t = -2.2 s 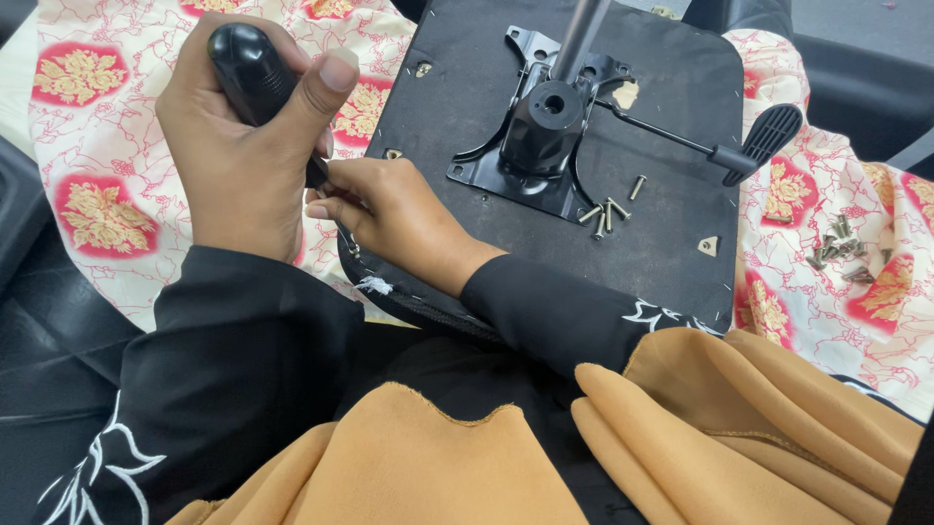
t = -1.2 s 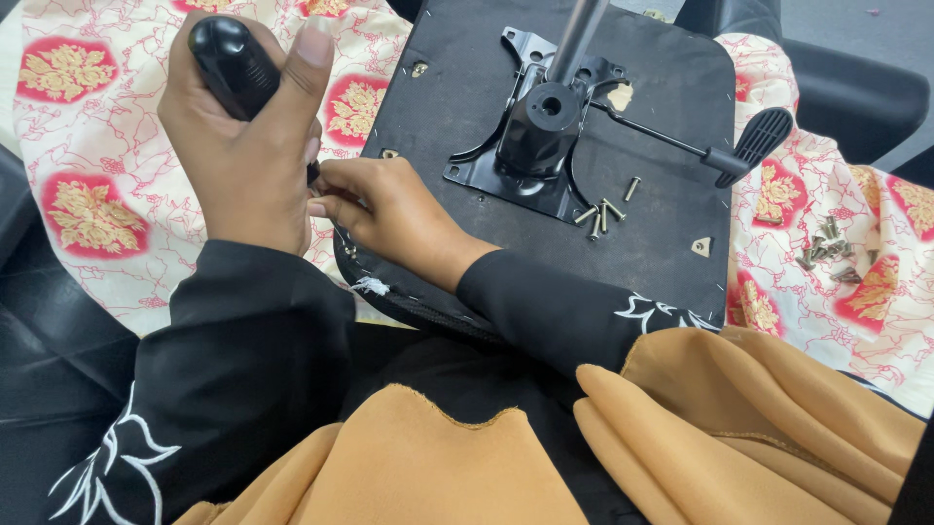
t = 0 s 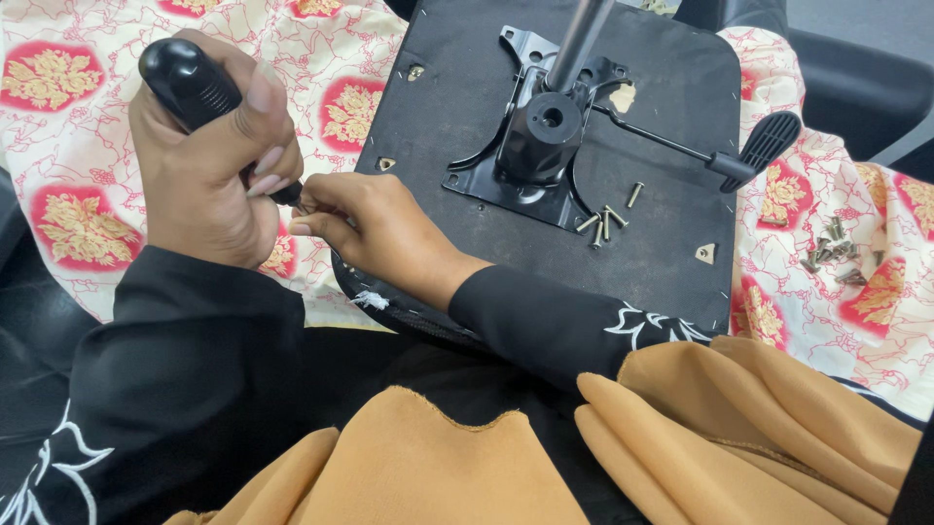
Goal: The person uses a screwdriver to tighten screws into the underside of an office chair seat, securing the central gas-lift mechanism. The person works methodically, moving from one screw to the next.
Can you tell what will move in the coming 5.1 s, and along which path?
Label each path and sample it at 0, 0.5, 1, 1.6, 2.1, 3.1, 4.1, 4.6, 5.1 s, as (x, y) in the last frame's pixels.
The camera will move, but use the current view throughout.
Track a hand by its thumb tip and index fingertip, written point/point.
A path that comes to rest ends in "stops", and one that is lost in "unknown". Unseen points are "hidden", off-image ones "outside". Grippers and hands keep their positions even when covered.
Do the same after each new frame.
black-handled screwdriver: (233, 134) (246, 152) (211, 173) (280, 146) (275, 153) (247, 144) (230, 138) (246, 152) (312, 150)
left hand: (273, 86)/(250, 100) (257, 167)/(247, 165) (154, 242)/(196, 204) (299, 181)/(315, 155) (332, 95)/(301, 132) (213, 157)/(233, 161) (156, 161)/(206, 153) (168, 176)/(221, 160) (234, 226)/(289, 230)
right hand: (295, 226)/(311, 209) (294, 239)/(322, 226) (286, 254)/(309, 234) (302, 236)/(329, 223) (316, 238)/(317, 213) (292, 233)/(336, 227) (288, 229)/(325, 217) (299, 242)/(314, 226) (322, 241)/(336, 219)

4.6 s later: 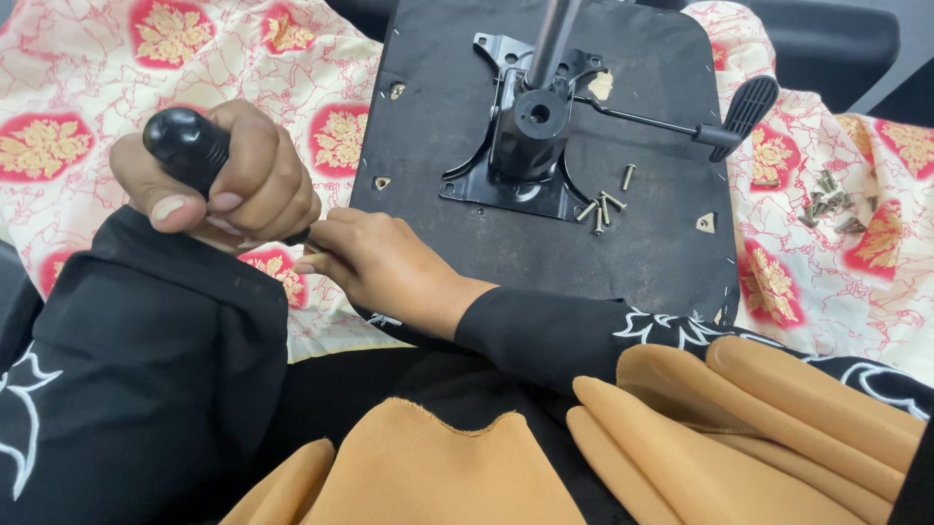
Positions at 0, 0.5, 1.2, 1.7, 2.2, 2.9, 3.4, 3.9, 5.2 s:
black-handled screwdriver: (233, 185) (297, 174) (612, 168) (682, 229) (747, 223) (731, 217) (728, 214) (721, 210) (719, 216)
silver screw: (587, 210) (587, 210) (587, 210) (587, 210) (604, 204) (382, 163) (384, 178) (387, 179) hidden
left hand: (160, 220)/(209, 197) (227, 259)/(283, 255) (584, 127)/(571, 110) (568, 198)/(567, 193) (613, 199)/(613, 184) (397, 174)/(387, 154) (404, 177)/(394, 167) (408, 182)/(390, 163) (394, 174)/(368, 161)
right hand: (298, 264)/(311, 248) (321, 260)/(332, 237) (516, 208)/(514, 191) (625, 227)/(604, 242) (684, 212)/(661, 229) (669, 212)/(646, 229) (663, 211)/(640, 230) (657, 211)/(637, 233) (656, 220)/(634, 240)

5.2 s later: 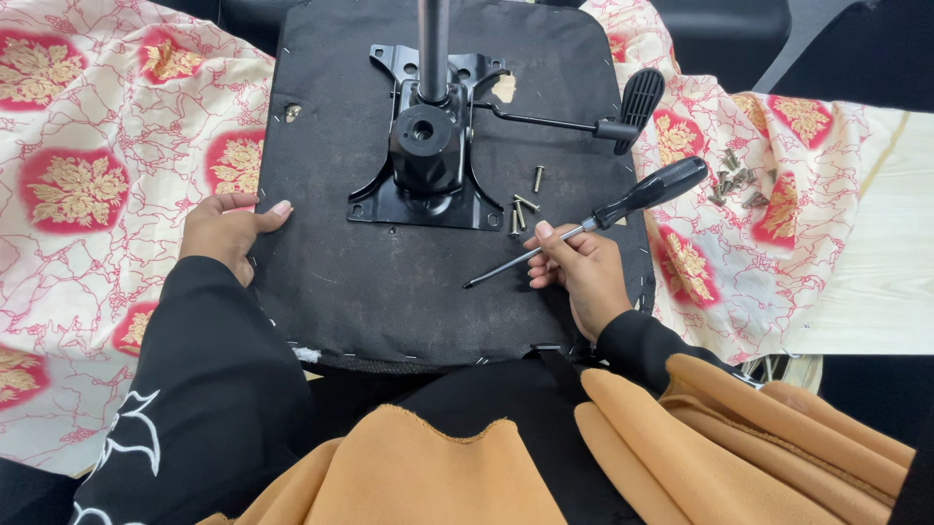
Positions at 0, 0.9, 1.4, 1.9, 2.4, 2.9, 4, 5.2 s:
black-handled screwdriver: (601, 217) (599, 213) (599, 213) (599, 213) (599, 215) (508, 221) (320, 120) (333, 147)
left hand: (287, 206)/(260, 196) (285, 208)/(281, 203) (284, 206)/(274, 208) (286, 208)/(279, 209) (285, 203)/(271, 212) (269, 195)/(262, 209) (272, 195)/(252, 198) (273, 215)/(252, 207)

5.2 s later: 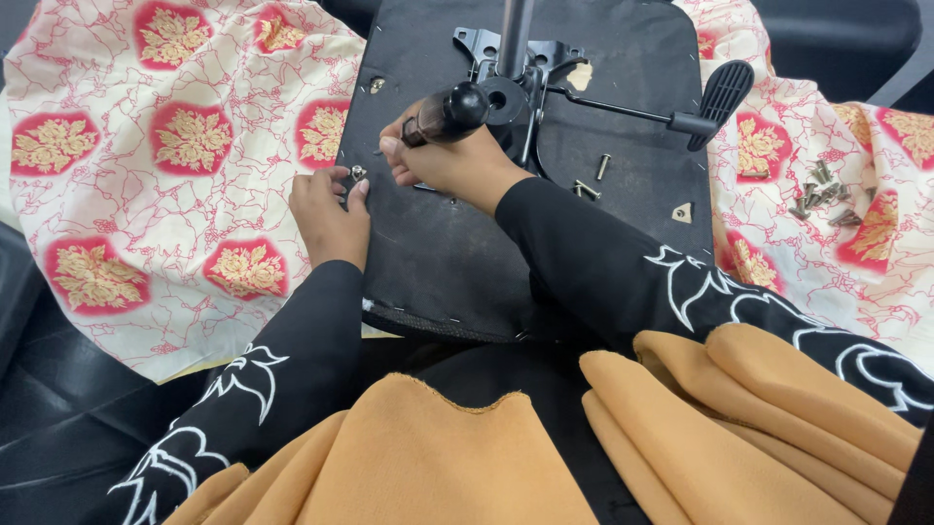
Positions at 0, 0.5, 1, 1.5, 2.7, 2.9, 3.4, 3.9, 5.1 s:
black-handled screwdriver: (429, 125) (377, 77) (366, 90) (364, 90) (396, 79) (378, 76) (310, 83) (346, 93) (462, 114)
left hand: (363, 187)/(346, 177) (358, 186)/(353, 176) (364, 192)/(356, 182) (362, 190)/(352, 178) (298, 171)/(293, 159) (304, 173)/(302, 160) (317, 165)/(317, 159) (325, 169)/(322, 160) (360, 168)/(351, 159)
right hand: (384, 143)/(387, 145) (346, 106)/(368, 116) (339, 117)/(365, 119) (336, 112)/(361, 115) (364, 112)/(378, 111) (345, 102)/(363, 106) (285, 115)/(301, 69) (319, 121)/(347, 102) (419, 118)/(428, 114)

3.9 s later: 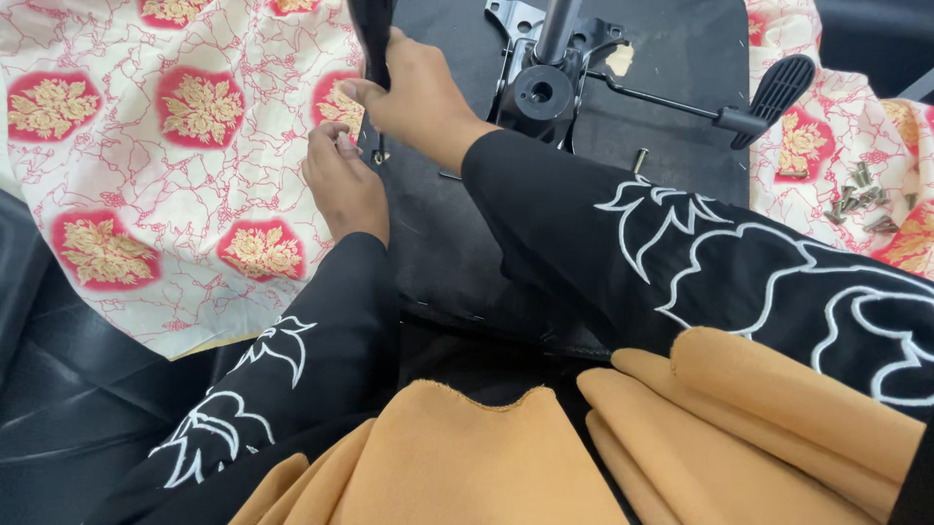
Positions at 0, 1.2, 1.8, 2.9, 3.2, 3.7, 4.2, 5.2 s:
black-handled screwdriver: (375, 58) (506, 89) (505, 74) (423, 22) (408, 31) (392, 41) (394, 44) (363, 51)
left hand: (346, 141)/(343, 131) (383, 142)/(374, 131) (378, 147)/(366, 122) (372, 151)/(373, 147) (345, 138)/(358, 148) (373, 149)/(368, 149) stops
right hand: (345, 88)/(375, 68) (460, 91)/(467, 87) (456, 83)/(460, 82) (383, 47)/(420, 31) (370, 57)/(408, 34) (357, 57)/(395, 23) (356, 72)/(385, 40) (334, 80)/(362, 40)

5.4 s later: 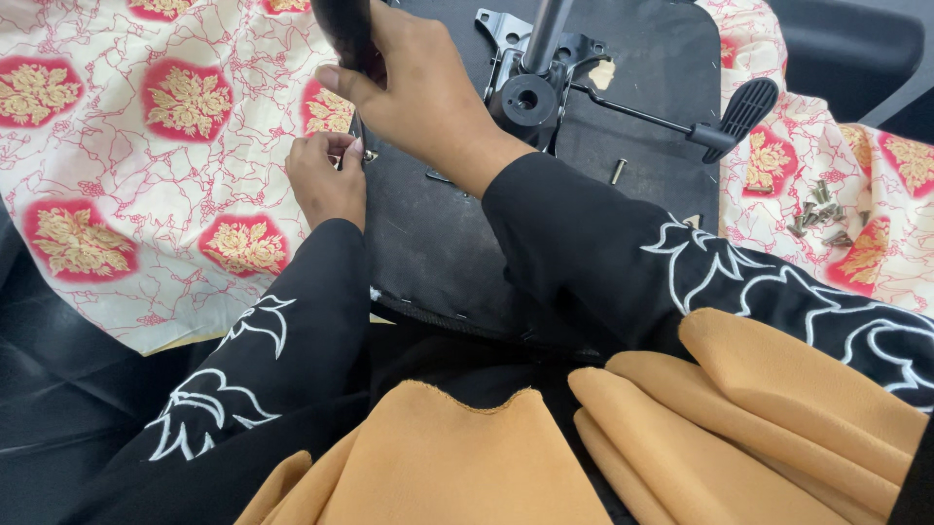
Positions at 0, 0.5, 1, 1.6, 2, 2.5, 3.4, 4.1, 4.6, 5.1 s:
black-handled screwdriver: (353, 50) (347, 62) (343, 56) (350, 32) (324, 34) (351, 56) (392, 90) (384, 65) (369, 56) (362, 44)
left hand: (359, 143)/(350, 147) (346, 141)/(340, 143) (358, 132)/(352, 123) (366, 144)/(367, 132) (365, 154)/(366, 150) (378, 153)/(371, 153) (382, 151)/(370, 151) (382, 159)/(370, 149) (371, 158)/(366, 146) (341, 183)/(356, 142)
right hand: (322, 72)/(352, 37) (321, 90)/(341, 51) (317, 106)/(350, 62) (306, 49)/outside (280, 52)/outside unknown

